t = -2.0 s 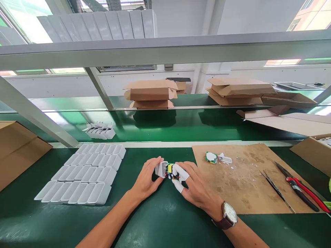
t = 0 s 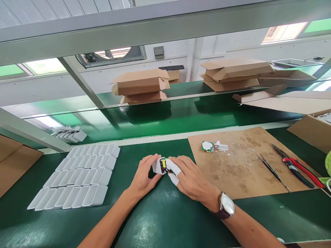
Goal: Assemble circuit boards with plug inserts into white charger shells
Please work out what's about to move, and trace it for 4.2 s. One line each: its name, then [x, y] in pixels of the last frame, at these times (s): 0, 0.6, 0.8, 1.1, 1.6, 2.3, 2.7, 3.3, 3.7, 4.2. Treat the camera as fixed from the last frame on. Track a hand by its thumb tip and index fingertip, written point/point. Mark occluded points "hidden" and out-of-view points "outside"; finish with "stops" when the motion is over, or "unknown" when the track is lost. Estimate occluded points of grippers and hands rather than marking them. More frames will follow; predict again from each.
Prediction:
white charger shell: [157, 166] [159, 167] [161, 169] [158, 171] [151, 169] [155, 168] [155, 169] [155, 168] [162, 170] [161, 171]
circuit board with white plug insert: [165, 167] [166, 168] [167, 172] [167, 166] [164, 165] [160, 164] [160, 164] [159, 164] [158, 157] [156, 158]
left hand: [159, 170]/[158, 155] [160, 170]/[160, 156] [164, 175]/[164, 157] [165, 176]/[162, 151] [161, 174]/[155, 150] [156, 168]/[156, 166] [157, 169]/[156, 168] [157, 168]/[155, 166] [165, 177]/[154, 158] [164, 178]/[153, 158]
right hand: [176, 171]/[168, 167] [179, 172]/[168, 169] [174, 173]/[165, 165] [181, 167]/[174, 162] unknown

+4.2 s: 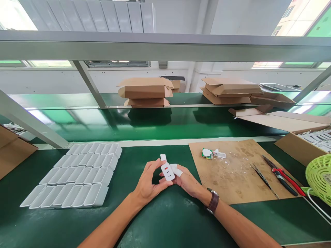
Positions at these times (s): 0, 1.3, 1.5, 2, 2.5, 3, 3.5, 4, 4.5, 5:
white charger shell: [168, 172] [167, 171] [166, 165] [172, 157] [187, 150] stops
circuit board with white plug insert: [164, 159] [167, 159] [172, 153] [171, 150] [188, 141] stops
white charger shell: [96, 195] [96, 195] [96, 195] [96, 195] [96, 195] [96, 195] [152, 171] [159, 166] [155, 168] [156, 171]
circuit board with white plug insert: [210, 154] [210, 154] [210, 154] [210, 154] [210, 154] [210, 154] [210, 154] [197, 164] [175, 166] [174, 165]
left hand: [169, 180]/[160, 160] [167, 177]/[161, 161] [164, 173]/[159, 158] [174, 163]/[170, 155] [182, 159]/[180, 145] [101, 193]/[94, 192] [151, 179]/[150, 180] [161, 173]/[160, 157] [157, 176]/[154, 156] [159, 179]/[153, 157]
right hand: [171, 167]/[164, 168] [169, 168]/[166, 169] [173, 166]/[168, 162] [162, 192]/[158, 187] [166, 190]/[163, 188] [170, 193]/[162, 198] [181, 180]/[176, 180] [198, 166]/[195, 162] [176, 168]/[171, 159] [179, 168]/[173, 160]

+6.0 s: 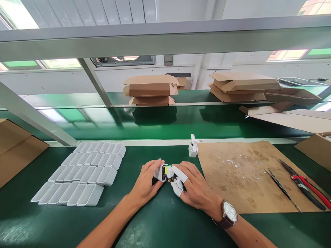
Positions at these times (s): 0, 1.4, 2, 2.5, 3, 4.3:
left hand: [161, 176]/[161, 160] [161, 176]/[161, 161] [161, 177]/[161, 160] [161, 177]/[161, 161] [163, 178]/[162, 161] [169, 187]/[155, 156]

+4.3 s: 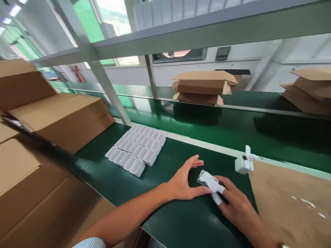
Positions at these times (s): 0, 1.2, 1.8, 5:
left hand: [209, 193]/[198, 156] [204, 182]/[201, 168] [208, 189]/[209, 169] unknown

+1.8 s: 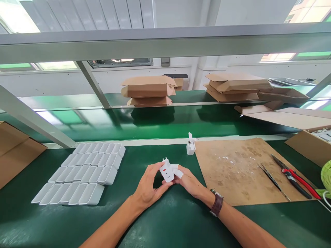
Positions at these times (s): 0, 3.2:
right hand: [171, 170]/[164, 169] outside

